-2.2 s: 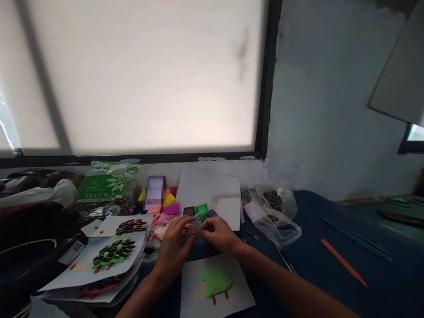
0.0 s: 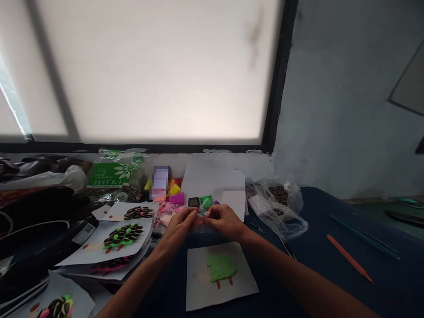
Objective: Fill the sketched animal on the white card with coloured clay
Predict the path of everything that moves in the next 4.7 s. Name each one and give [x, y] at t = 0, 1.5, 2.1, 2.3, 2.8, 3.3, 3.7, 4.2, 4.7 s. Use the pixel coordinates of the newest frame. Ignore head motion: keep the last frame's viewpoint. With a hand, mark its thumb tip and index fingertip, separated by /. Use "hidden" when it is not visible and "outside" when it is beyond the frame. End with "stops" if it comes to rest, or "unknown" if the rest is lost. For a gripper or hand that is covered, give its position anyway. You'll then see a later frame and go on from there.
small clear bag of orange-brown clay: [201, 222] [199, 222] [200, 222] [201, 223] [209, 212] [199, 219] [195, 216] [191, 220] [191, 220]
left hand: [201, 210]/[199, 211] [204, 213]/[201, 217] [204, 213]/[204, 222] [203, 209]/[200, 224] [185, 210]/[189, 199] [204, 232]/[202, 217] [200, 230]/[199, 219] [193, 249]/[186, 232] [198, 248]/[196, 233]
right hand: [199, 217]/[201, 219] [199, 215]/[202, 220] [203, 214]/[202, 213] [203, 213]/[202, 212] [209, 209]/[210, 206] [209, 224]/[205, 225] [204, 223]/[200, 228] [202, 225]/[198, 230] [201, 229]/[198, 232]

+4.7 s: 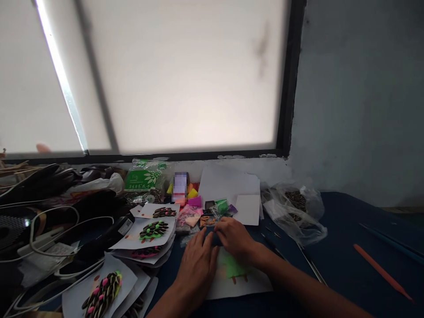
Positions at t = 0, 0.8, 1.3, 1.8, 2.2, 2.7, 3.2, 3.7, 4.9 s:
small clear bag of black clay: [186, 238] [192, 234] [194, 229] [212, 223] [217, 230] [216, 229] [217, 230] [216, 229] [217, 224]
left hand: [214, 248]/[212, 234] [195, 249]/[201, 245] [185, 247]/[193, 232] [189, 246]/[193, 227] [220, 217]/[217, 210] [226, 223]/[216, 224] [225, 223]/[221, 224] [221, 224]/[222, 219] [222, 221]/[219, 217]
right hand: [217, 231]/[214, 234] [193, 238]/[193, 229] [200, 240]/[199, 231] [207, 224]/[207, 215] [216, 219]/[216, 216] [219, 220]/[220, 222] [220, 219]/[222, 222] [222, 220]/[221, 219] [223, 215]/[221, 217]

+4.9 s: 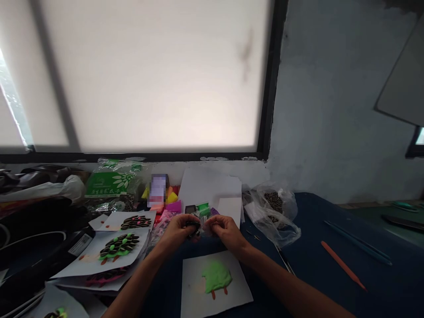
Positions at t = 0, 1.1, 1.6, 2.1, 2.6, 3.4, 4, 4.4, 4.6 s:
tiny black clay ball: hidden hidden hidden hidden hidden [205, 229] [212, 224] [208, 229] [209, 229]
left hand: [202, 227]/[200, 222] [206, 221]/[205, 226] [207, 226]/[202, 227] [209, 227]/[203, 226] [208, 226]/[203, 224] [195, 226]/[190, 226] stops
right hand: [204, 220]/[202, 222] [204, 227]/[204, 228] [205, 232]/[200, 231] [205, 228]/[202, 231] [207, 228]/[206, 231] [200, 225]/[199, 225] [209, 221]/[215, 233] [206, 226]/[208, 234] [205, 226]/[212, 236]

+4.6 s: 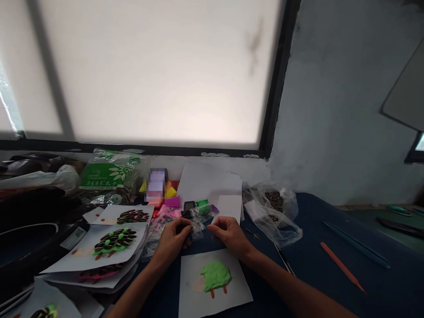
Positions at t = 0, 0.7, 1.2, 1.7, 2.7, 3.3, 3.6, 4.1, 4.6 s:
tiny black clay ball: [209, 227] [201, 237] [206, 249] [203, 259] [201, 271] [202, 270] [202, 269] [201, 276] [199, 275]
right hand: [205, 224]/[212, 234] [199, 238]/[203, 243] [205, 248]/[207, 252] [205, 261]/[200, 264] [203, 271]/[201, 275] [206, 270]/[203, 275] [205, 267]/[203, 271] [204, 278]/[201, 281] [204, 273]/[199, 278]

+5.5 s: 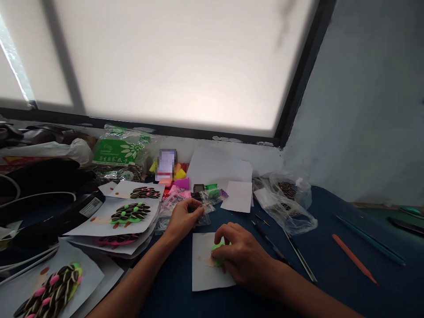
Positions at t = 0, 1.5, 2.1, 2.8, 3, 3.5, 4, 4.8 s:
small clear bag of orange-brown clay: [208, 207] [208, 207] [208, 207] [208, 207] [208, 207] [208, 207] [205, 208] [204, 194]
small clear bag of black clay: [198, 216] [199, 215] [203, 213] [217, 216] [221, 217] [227, 214] [228, 219] [214, 211]
left hand: [207, 207]/[203, 207] [208, 208]/[203, 208] [213, 201]/[207, 205] [224, 215]/[219, 214] [228, 208]/[222, 215] [214, 199]/[209, 201] [199, 204]/[201, 205] [196, 197]/[201, 200]
right hand: [225, 255]/[214, 262] [222, 257]/[213, 262] [231, 215]/[231, 226] [231, 213]/[233, 221] [232, 209]/[235, 224] [234, 205]/[232, 216] [237, 210]/[233, 211] [217, 215]/[209, 217]

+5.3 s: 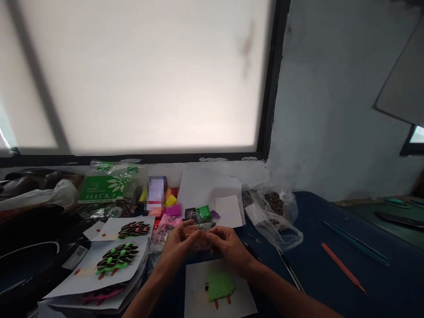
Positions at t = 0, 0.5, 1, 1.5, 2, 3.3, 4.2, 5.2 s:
left hand: [202, 228]/[196, 222] [204, 234]/[198, 234] [205, 236]/[197, 236] [207, 238]/[198, 240] [207, 235]/[200, 238] [209, 237]/[203, 241] [212, 240]/[202, 242] [204, 229]/[206, 236]
right hand: [204, 230]/[205, 242] [208, 231]/[208, 244] [206, 238]/[207, 244] [207, 234]/[208, 246] [205, 243]/[211, 241] [207, 241]/[205, 245] [208, 244]/[205, 248] [209, 237]/[205, 231]

